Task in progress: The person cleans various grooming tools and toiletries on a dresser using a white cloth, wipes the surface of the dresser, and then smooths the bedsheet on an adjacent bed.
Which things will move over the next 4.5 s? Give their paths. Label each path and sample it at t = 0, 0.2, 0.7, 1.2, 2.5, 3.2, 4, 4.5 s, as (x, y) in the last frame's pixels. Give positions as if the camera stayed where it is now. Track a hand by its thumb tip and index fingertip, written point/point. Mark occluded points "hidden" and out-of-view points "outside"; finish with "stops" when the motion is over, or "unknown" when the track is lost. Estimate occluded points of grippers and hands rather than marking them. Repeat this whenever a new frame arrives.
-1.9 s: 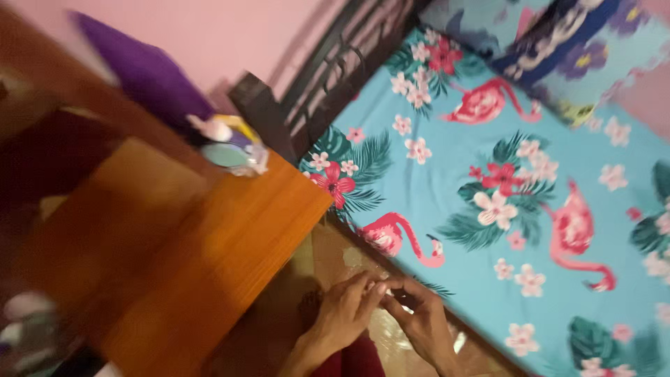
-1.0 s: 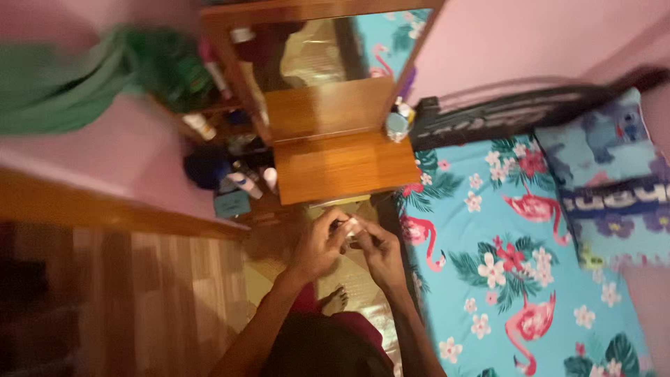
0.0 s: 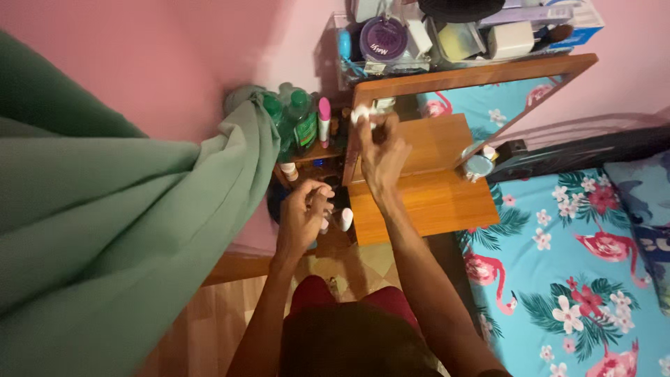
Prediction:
small white cloth: (360, 114) (337, 140) (333, 138) hidden hidden hidden hidden hidden
white lotion pump bottle with blue collar: (319, 219) (319, 219) (319, 219) (319, 219) (331, 227) (334, 232) (412, 196) (447, 180)
tall white bottle: (345, 219) (345, 219) (345, 219) (345, 219) (354, 223) (365, 226) (455, 193) (482, 182)
left hand: (325, 186)/(328, 189) (318, 166)/(316, 162) (310, 130)/(297, 115) (327, 182)/(325, 181) (339, 233)/(328, 213) (345, 239)/(337, 217) (437, 203)/(444, 182) (486, 185)/(494, 168)
right hand: (364, 116)/(370, 120) (343, 144)/(348, 145) (321, 133)/(324, 130) (346, 175)/(345, 172) (360, 234)/(360, 216) (367, 233)/(374, 219) (470, 191)/(474, 175) (504, 174)/(510, 163)

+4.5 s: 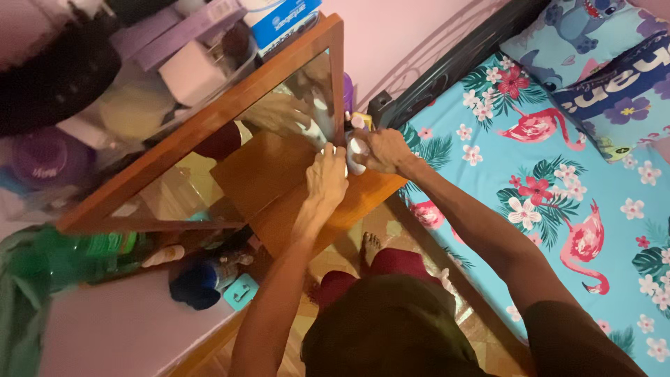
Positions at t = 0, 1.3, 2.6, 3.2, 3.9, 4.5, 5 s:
white lotion pump bottle with blue collar: (335, 157) (333, 154) (340, 136) stops
tall white bottle: (356, 156) (359, 126) stops
tall clear spray bottle: hidden hidden (227, 236) (213, 230) (330, 215) (368, 167) (375, 162)
small pink glass perfume bottle: hidden hidden hidden (238, 229) (375, 213) (392, 157) (386, 141)
left hand: (342, 178)/(340, 157) (324, 174)/(318, 157) (238, 245)/(221, 236) (224, 247)/(210, 235) (331, 234)/(322, 218) (373, 169)/(366, 148) (382, 160)/(371, 138)
right hand: (355, 155)/(357, 137) (356, 204)/(352, 190) (251, 244)/(252, 236) (238, 254)/(243, 245) (363, 222)/(372, 207) (395, 158)/(401, 148) (383, 143)/(389, 130)

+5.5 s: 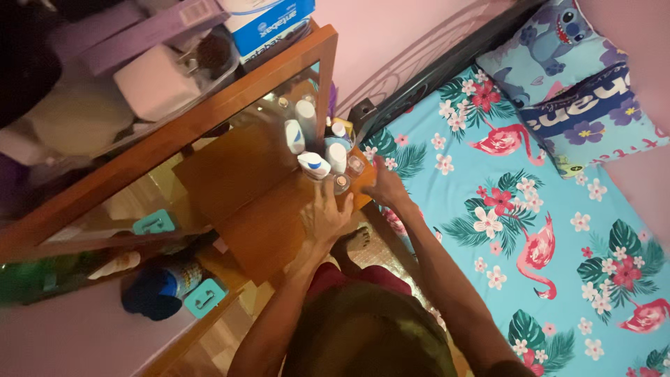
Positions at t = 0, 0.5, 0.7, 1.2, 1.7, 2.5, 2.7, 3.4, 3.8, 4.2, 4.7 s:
small white cloth: hidden (341, 216) (304, 233) (188, 256) (169, 257) (160, 258) (161, 276) (213, 263) (315, 218) (318, 213) hidden
clear plastic jar with blue lid: (176, 281) (176, 281) (176, 281) (176, 281) (124, 276) (160, 263) (167, 263) (158, 268) (264, 198) (275, 172) (286, 167)
dark navy socks: (150, 295) (150, 295) (150, 295) (150, 295) (95, 291) (126, 273) (132, 277) (161, 288) (277, 212) (288, 181) (283, 168)
left hand: (350, 196)/(331, 175) (306, 228)/(290, 210) (259, 258)/(244, 244) (139, 306)/(111, 301) (118, 282)/(66, 290) (151, 281)/(117, 276) (160, 290)/(121, 278) (160, 300)/(101, 296) (280, 228)/(249, 199) (289, 198)/(264, 171) (281, 189)/(254, 162)
right hand: (362, 189)/(376, 158) (334, 230)/(334, 209) (300, 242)/(294, 228) (181, 263)/(176, 257) (173, 270)/(164, 258) (154, 266)/(158, 257) (157, 284)/(154, 274) (206, 273)/(200, 264) (306, 221)/(301, 213) stops

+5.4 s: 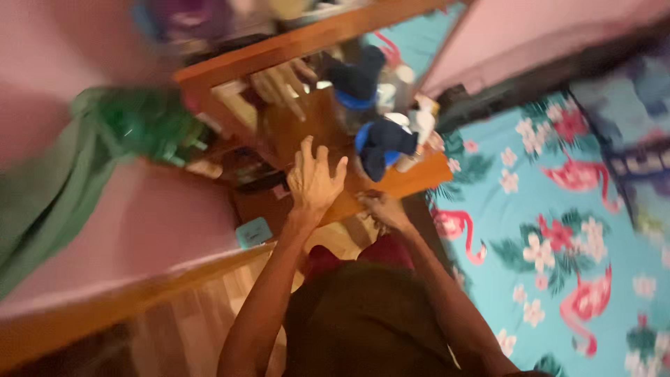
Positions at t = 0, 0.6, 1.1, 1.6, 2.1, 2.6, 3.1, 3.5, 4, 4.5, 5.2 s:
small white cloth: hidden (237, 194) (257, 227) (253, 224) (263, 237) (301, 242) (422, 249) (438, 227) (431, 259) (455, 254) (515, 181)
dark navy socks: (385, 145) (385, 145) (385, 145) (385, 145) (385, 145) (385, 145) (385, 145) (385, 179) (409, 239) (440, 235) (469, 174)
small teal box: (252, 232) (243, 234) (236, 236) (243, 236) (239, 228) (245, 221) stops
left hand: (345, 160)/(324, 149) (222, 219)/(197, 209) (239, 244)/(222, 228) (238, 237)/(229, 228) (232, 226)/(228, 223) (269, 252)/(263, 245) (343, 244)/(342, 234) (386, 202)/(380, 163) (415, 230)/(445, 217) (459, 221)/(453, 208) (477, 185)/(477, 190)
right hand: (364, 200)/(360, 198) (237, 209)/(225, 199) (256, 229)/(249, 225) (248, 228)/(246, 219) (263, 243)/(265, 237) (306, 245)/(307, 236) (425, 260)/(425, 256) (446, 220)/(441, 215) (434, 230)/(418, 228) (466, 230)/(465, 223) (527, 168)/(510, 172)

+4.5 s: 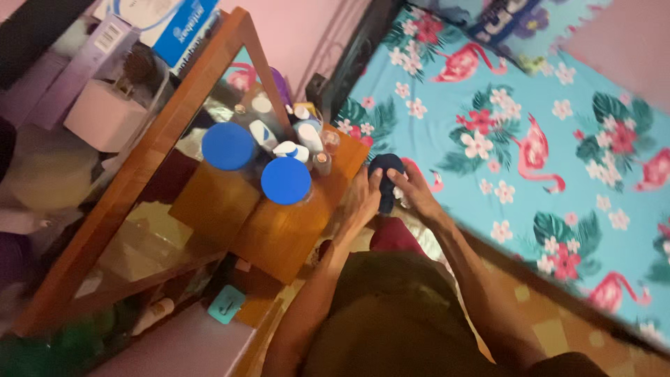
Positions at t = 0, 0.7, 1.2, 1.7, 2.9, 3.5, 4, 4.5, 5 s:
small white cloth: (400, 195) (400, 93) (335, 165) (304, 232) hidden hidden hidden hidden hidden
clear plastic jar with blue lid: (287, 182) (287, 182) (287, 182) (282, 168) (249, 262) (243, 272) (247, 262) (246, 275) (268, 321)
dark navy socks: (385, 177) (373, 102) (365, 120) stops
left hand: (382, 166)/(371, 158) (377, 118)/(381, 121) (323, 166)/(333, 161) (277, 219)/(281, 210) (278, 270)/(226, 290) (264, 292)/(199, 288) (265, 289)/(216, 264) (266, 295)/(222, 269) (277, 333)/(249, 329)
right hand: (391, 170)/(388, 163) (400, 76)/(391, 88) (346, 156)/(340, 156) (305, 194)/(252, 175) (276, 296)/(206, 291) (274, 314)/(207, 287) (284, 295)/(242, 242) (280, 312)/(231, 271) (281, 359)/(246, 320)

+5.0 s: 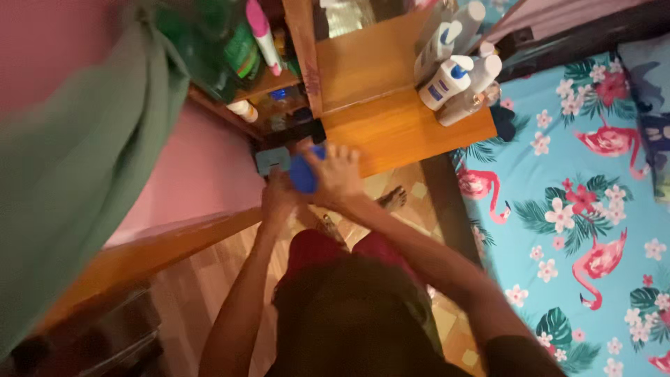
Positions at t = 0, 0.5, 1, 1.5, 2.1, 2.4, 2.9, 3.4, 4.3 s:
small white cloth: hidden (289, 204) (294, 193) (295, 219) (398, 135) (423, 123) (428, 119) hidden hidden
white lotion pump bottle with blue collar: (446, 83) (446, 83) (446, 83) (446, 83) (446, 83) (427, 87) (417, 87) (404, 96) (280, 169)
tall clear spray bottle: (462, 108) (462, 108) (462, 108) (462, 108) (462, 108) (446, 117) (444, 123) (443, 123) (321, 185)
clear plastic jar with blue lid: (306, 173) (297, 166) (304, 154) (307, 149) stops
left hand: (305, 186)/(285, 165) (290, 179)/(298, 186) (292, 166)/(302, 175) (305, 192)/(312, 198) (428, 106)/(412, 89) (459, 88)/(423, 69) (448, 89)/(434, 93) (414, 100)/(400, 99) (288, 172)/(268, 163)
right hand: (299, 202)/(306, 149) (293, 190)/(297, 145) (294, 178)/(302, 133) (331, 186)/(338, 158) (455, 134)/(474, 114) (441, 123)/(468, 105) (442, 120)/(460, 114) (445, 123)/(451, 118) (320, 194)/(322, 172)

